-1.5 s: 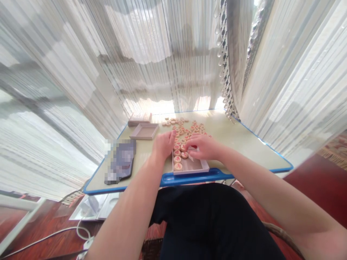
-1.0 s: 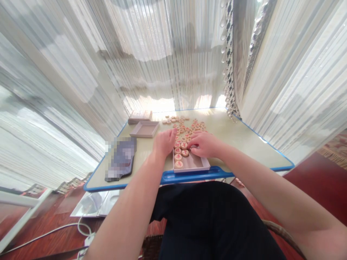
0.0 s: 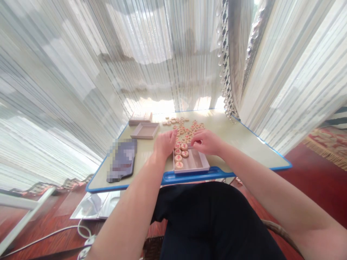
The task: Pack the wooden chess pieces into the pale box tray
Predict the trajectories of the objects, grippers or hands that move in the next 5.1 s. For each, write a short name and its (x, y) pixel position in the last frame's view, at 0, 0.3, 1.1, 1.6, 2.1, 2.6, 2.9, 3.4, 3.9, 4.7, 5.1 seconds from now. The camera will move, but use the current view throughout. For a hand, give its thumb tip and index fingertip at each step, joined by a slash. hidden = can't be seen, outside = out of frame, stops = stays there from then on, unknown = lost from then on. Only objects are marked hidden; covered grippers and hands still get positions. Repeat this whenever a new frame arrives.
round wooden chess piece with red character: hidden hidden hidden hidden hidden hidden hidden (191, 130) (193, 131) (191, 129) (186, 145)
left hand: (176, 131)/(174, 141) (170, 123)/(170, 132) (179, 129)/(184, 128) (179, 129)/(186, 131) (177, 130)/(184, 129) (175, 130)/(182, 128) (177, 128)/(184, 128) (178, 128)/(184, 128) (178, 129)/(184, 129) (178, 126)/(182, 127) (177, 120)/(182, 120)
right hand: (195, 144)/(192, 149) (203, 131)/(200, 129) (201, 132)/(197, 133) (195, 128)/(191, 128) (202, 125)/(196, 121) (194, 133)/(192, 134) (192, 134)/(195, 134) (192, 133)/(189, 132) (193, 134)/(192, 131) (192, 130)/(192, 129) (188, 146)/(188, 143)

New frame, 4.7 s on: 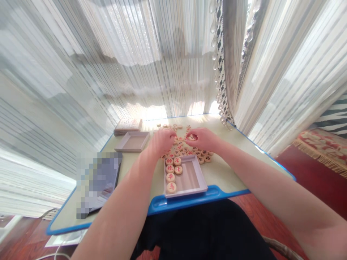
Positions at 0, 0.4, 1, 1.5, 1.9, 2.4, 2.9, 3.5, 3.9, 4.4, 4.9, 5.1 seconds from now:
round wooden chess piece with red character: (186, 139) (180, 162) (178, 163) (179, 167) (179, 167) (179, 168) (181, 169) (180, 167) stops
left hand: (171, 136)/(176, 137) (170, 130)/(175, 130) (165, 159)/(170, 156) (172, 168)/(178, 171) (173, 169)/(179, 172) (172, 168)/(178, 169) (176, 170)/(180, 171) (169, 163)/(175, 163) (162, 163)/(172, 164) (160, 160)/(167, 157) (171, 139)/(172, 141) (168, 134)/(173, 132)
right hand: (187, 141)/(188, 138) (183, 163)/(183, 159) (181, 171)/(180, 164) (181, 173)/(177, 167) (182, 173)/(178, 167) (182, 172)/(180, 169) (185, 170)/(179, 163) (186, 170)/(182, 166) (182, 172)/(181, 170) (183, 167)/(181, 160) (185, 146)/(182, 145) (182, 147)/(181, 146)

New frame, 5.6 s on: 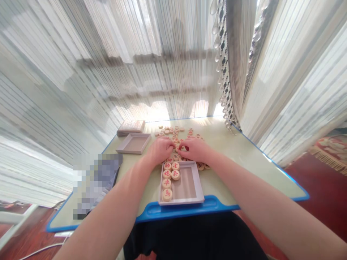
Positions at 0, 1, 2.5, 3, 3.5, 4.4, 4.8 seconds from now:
round wooden chess piece with red character: (179, 148) (179, 148) (180, 141) (183, 143) (182, 180) (183, 185) (181, 186)
left hand: (171, 146)/(176, 147) (168, 145)/(171, 145) (181, 143)/(183, 141) (175, 140)/(174, 145) (164, 161)/(166, 162) (164, 159)/(167, 163) (165, 160)/(165, 169)
right hand: (180, 153)/(180, 150) (180, 149)/(177, 149) (181, 144)/(181, 140) (184, 146)/(185, 142) (183, 187)/(185, 181) (188, 189)/(186, 184) (186, 191)/(185, 187)

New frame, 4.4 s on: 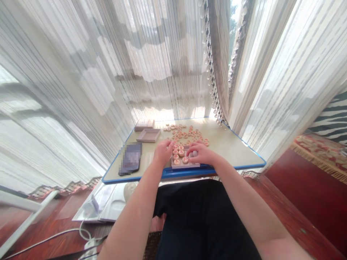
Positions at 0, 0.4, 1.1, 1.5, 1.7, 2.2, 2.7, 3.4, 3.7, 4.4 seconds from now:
left hand: (172, 142)/(173, 147) (173, 143)/(172, 150) (173, 143)/(172, 151) (173, 143)/(173, 150) (173, 143)/(172, 151) (173, 142)/(173, 149) (171, 142)/(173, 148) (172, 141)/(173, 148) (173, 141)/(174, 147) (172, 140)/(176, 138)
right hand: (188, 160)/(187, 158) (187, 162)/(187, 160) (184, 161)/(183, 161) (184, 160)/(183, 160) (184, 160)/(183, 159) (184, 160)/(183, 159) (188, 148)/(187, 149) (198, 143)/(191, 144) (196, 140)/(192, 140) (192, 140)/(192, 140)

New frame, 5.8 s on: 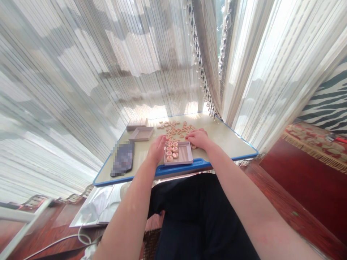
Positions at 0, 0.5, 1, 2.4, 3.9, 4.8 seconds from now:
round wooden chess piece: hidden (189, 136) (187, 137) (180, 152) (175, 153) hidden
right hand: (188, 138)/(186, 138) (188, 137)/(187, 135) (186, 137)/(187, 136) (182, 154)/(182, 152) (176, 157)/(177, 153) (177, 155)/(178, 154)

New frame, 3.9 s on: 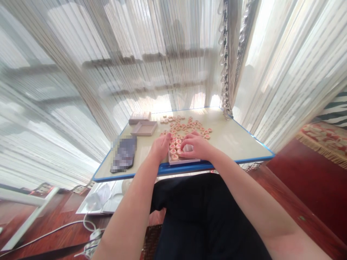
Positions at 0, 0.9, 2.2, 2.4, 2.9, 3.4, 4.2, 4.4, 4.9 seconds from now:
left hand: (170, 133)/(173, 142) (170, 133)/(173, 142) (170, 133)/(173, 141) (170, 133)/(173, 141) (170, 133)/(173, 143) (170, 134)/(173, 142) (163, 130)/(169, 136) stops
right hand: (181, 155)/(182, 151) (182, 154)/(183, 152) (182, 147)/(181, 146) (183, 146)/(182, 145) (188, 152)/(187, 156) (188, 152)/(185, 156) (205, 135)/(200, 132) stops

